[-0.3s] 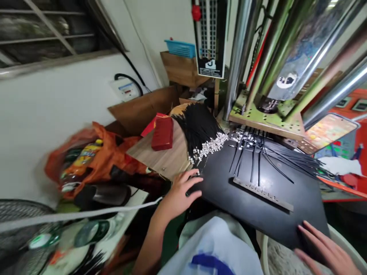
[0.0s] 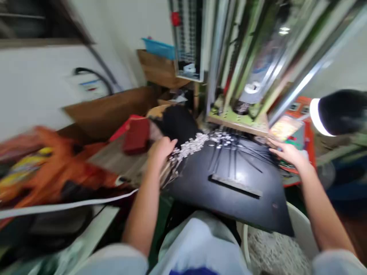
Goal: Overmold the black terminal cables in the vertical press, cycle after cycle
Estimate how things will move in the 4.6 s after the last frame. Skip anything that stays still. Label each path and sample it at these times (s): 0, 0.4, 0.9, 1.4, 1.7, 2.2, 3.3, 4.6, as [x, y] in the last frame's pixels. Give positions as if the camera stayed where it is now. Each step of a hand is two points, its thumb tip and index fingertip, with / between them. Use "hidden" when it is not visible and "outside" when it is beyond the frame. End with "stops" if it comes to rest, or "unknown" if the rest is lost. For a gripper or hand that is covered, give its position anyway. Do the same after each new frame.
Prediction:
bunch of black terminal cables: hidden hidden [198, 157] [205, 168] [247, 165] [285, 215] [267, 246] [269, 243]
small bunch of black terminal cables: hidden hidden hidden hidden hidden [195, 190] [202, 194] [202, 201]
right hand: [269, 146]/[266, 141] [288, 212]/[293, 198] [225, 184]/[217, 171] [221, 191]/[222, 169] [251, 182]/[247, 185] [249, 201]/[248, 202] [245, 192]/[241, 192] [249, 189]/[245, 191]

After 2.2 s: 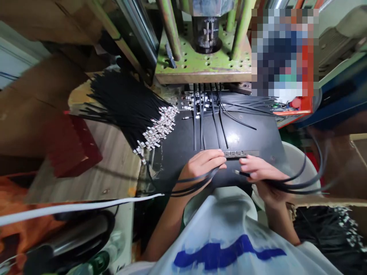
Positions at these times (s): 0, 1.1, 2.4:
bunch of black terminal cables: [298, 186] [276, 214] [277, 209]
small bunch of black terminal cables: [181, 189] [193, 184] [196, 192]
left hand: [223, 167]/[228, 162] [230, 157]/[228, 160] [221, 159]/[226, 162]
right hand: [250, 177]/[249, 181] [243, 161]/[238, 165] [247, 158]/[242, 161]

